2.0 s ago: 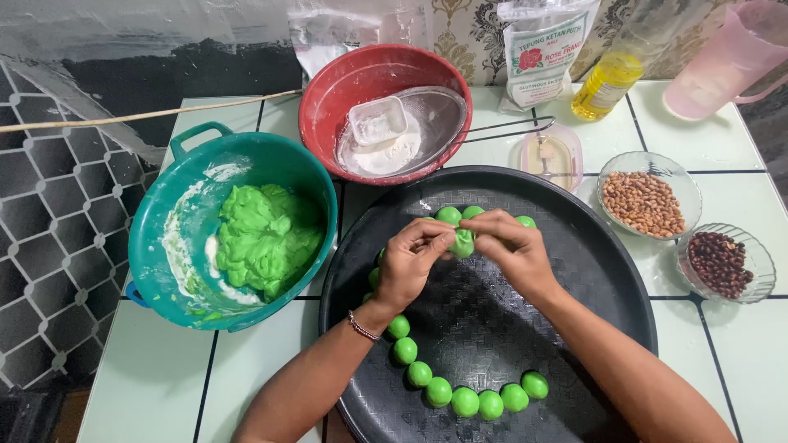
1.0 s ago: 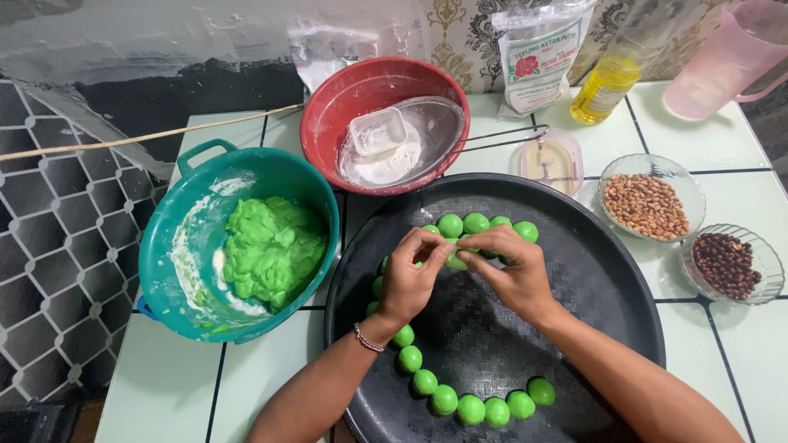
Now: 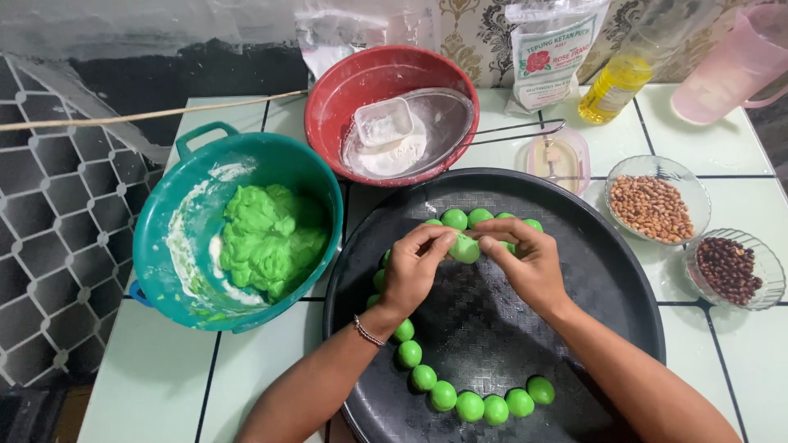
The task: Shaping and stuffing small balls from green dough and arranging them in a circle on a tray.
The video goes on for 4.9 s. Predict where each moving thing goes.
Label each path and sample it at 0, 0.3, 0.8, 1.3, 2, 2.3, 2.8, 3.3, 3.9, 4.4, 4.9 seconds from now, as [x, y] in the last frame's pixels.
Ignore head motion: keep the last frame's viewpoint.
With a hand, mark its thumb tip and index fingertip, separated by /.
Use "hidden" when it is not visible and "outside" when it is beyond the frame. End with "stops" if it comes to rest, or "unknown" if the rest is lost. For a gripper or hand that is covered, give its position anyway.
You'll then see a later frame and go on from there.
left hand: [452, 234]/[457, 231] [463, 243]/[463, 238] [458, 238]/[464, 226] [457, 238]/[459, 231] [448, 234]/[452, 225] [452, 236]/[448, 224] [452, 233]/[448, 217] [459, 245]/[461, 228] [456, 241]/[460, 237] [466, 250]/[465, 226] [456, 243]/[462, 224]
right hand: [477, 240]/[472, 221] [466, 249]/[473, 221] [471, 240]/[467, 219] [485, 226]/[467, 225] [464, 252]/[468, 214] [461, 260]/[473, 213] [468, 250]/[472, 216] [463, 253]/[471, 216] [460, 254]/[466, 222] [464, 251]/[470, 222] [470, 247]/[468, 214]

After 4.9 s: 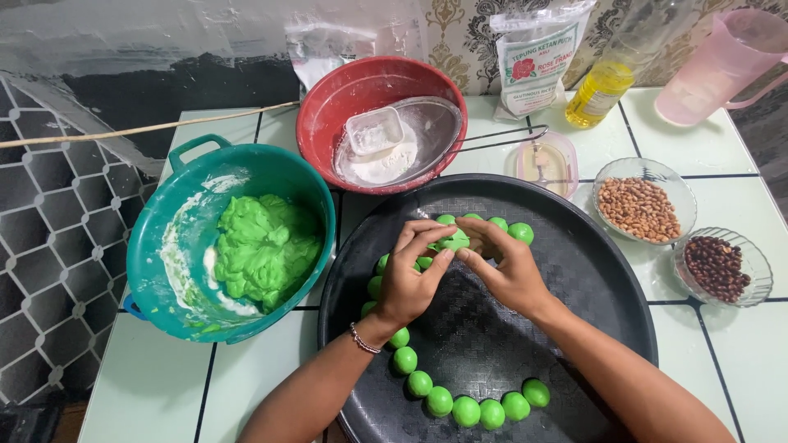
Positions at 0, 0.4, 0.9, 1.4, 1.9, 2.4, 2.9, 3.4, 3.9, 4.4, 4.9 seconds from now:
left hand: [448, 249]/[453, 230] [447, 247]/[448, 227] [447, 247]/[451, 239] [442, 246]/[448, 236] [436, 239]/[442, 222] [438, 239]/[444, 229] stops

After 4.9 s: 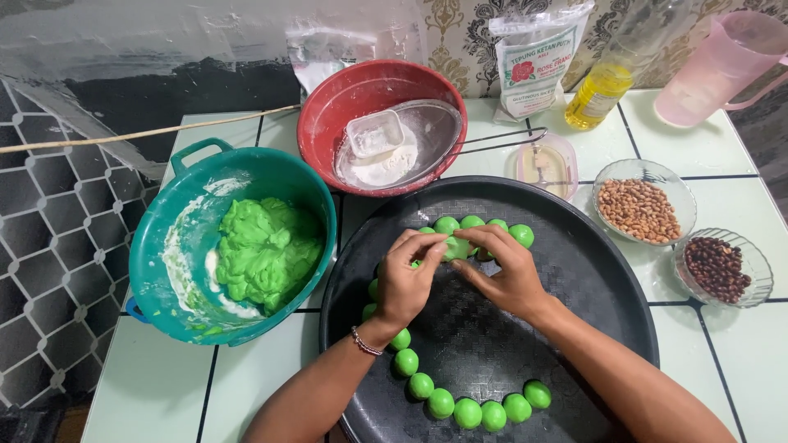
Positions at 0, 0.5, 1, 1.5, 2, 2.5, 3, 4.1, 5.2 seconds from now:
right hand: [454, 259]/[453, 232] [453, 275]/[454, 222] [463, 259]/[455, 229] [456, 270]/[451, 227] [465, 252]/[453, 228] [459, 273]/[457, 223] [457, 265]/[457, 227] stops

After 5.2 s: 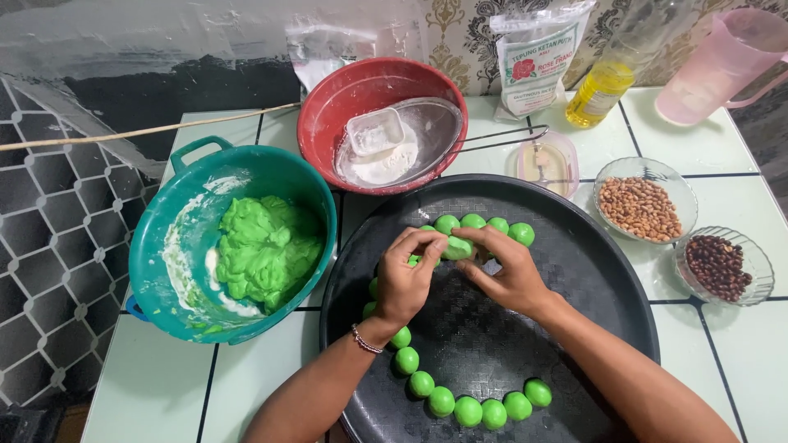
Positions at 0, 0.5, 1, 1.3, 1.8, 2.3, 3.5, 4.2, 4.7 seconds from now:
green dough ball: [456, 249] [460, 245] [455, 247] [465, 245] [467, 249] [437, 277] hidden [452, 305] [468, 317]
left hand: [443, 239]/[447, 237] [443, 242]/[449, 234] [442, 239]/[443, 237] [451, 251]/[451, 237] [453, 248]/[459, 243] [398, 212]/[465, 230] [411, 225]/[478, 237] [407, 233]/[485, 233] [399, 234]/[484, 240]
right hand: [457, 261]/[455, 229] [464, 258]/[461, 225] [456, 277]/[458, 227] [461, 259]/[460, 225] [459, 267]/[460, 223] [460, 298]/[447, 236] [432, 371]/[394, 351] [426, 349]/[401, 300] [448, 321]/[428, 281]

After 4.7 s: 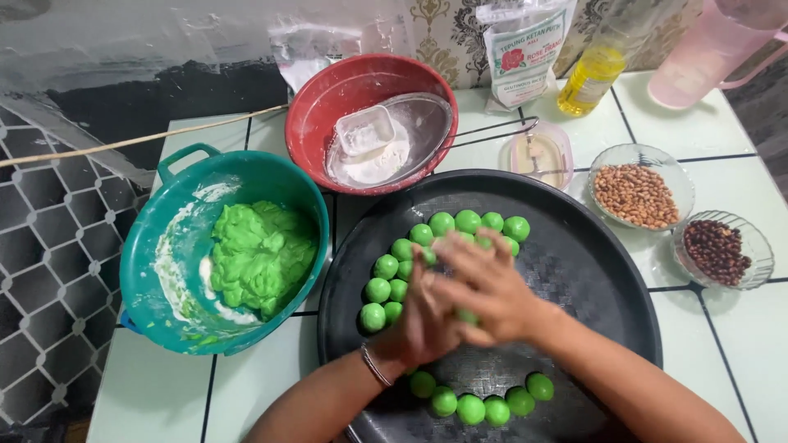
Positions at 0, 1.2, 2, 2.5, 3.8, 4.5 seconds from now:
green dough ball: [467, 315] hidden hidden [452, 298] hidden hidden
left hand: [393, 234]/[480, 236] [400, 213]/[471, 226] [423, 238]/[493, 241] [391, 223]/[493, 226] [398, 232]/[480, 227] [408, 241]/[496, 243]
right hand: [446, 320]/[424, 281] [472, 320]/[436, 279] [447, 386]/[402, 356] [552, 283]/[518, 226] [429, 374]/[392, 358] [456, 378]/[420, 347]

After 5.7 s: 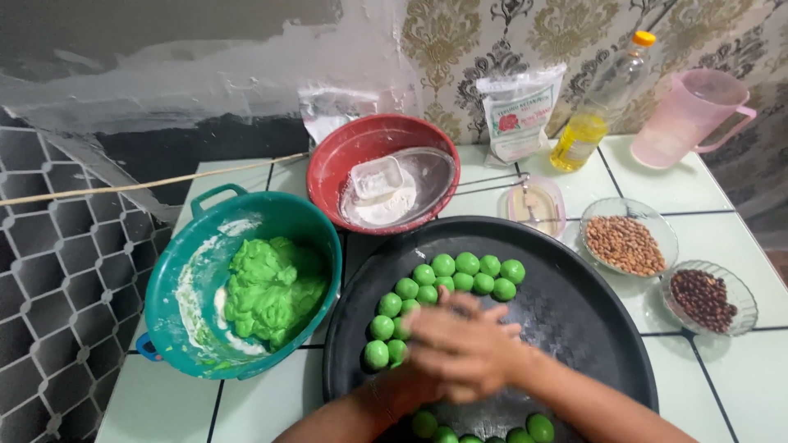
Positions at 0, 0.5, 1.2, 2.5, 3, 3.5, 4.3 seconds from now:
green dough ball: hidden [469, 332] hidden hidden hidden [477, 345] [451, 334]
left hand: [438, 279]/[489, 279] [414, 269]/[482, 273] [454, 317]/[477, 296] [423, 269]/[495, 274] [427, 272]/[496, 274] [396, 259]/[485, 258] [400, 260]/[481, 262]
right hand: [445, 397]/[412, 358] [461, 332]/[436, 307] [456, 364]/[429, 327] [450, 411]/[406, 388] [443, 342]/[434, 320] [478, 377]/[453, 321] [486, 334]/[453, 293]

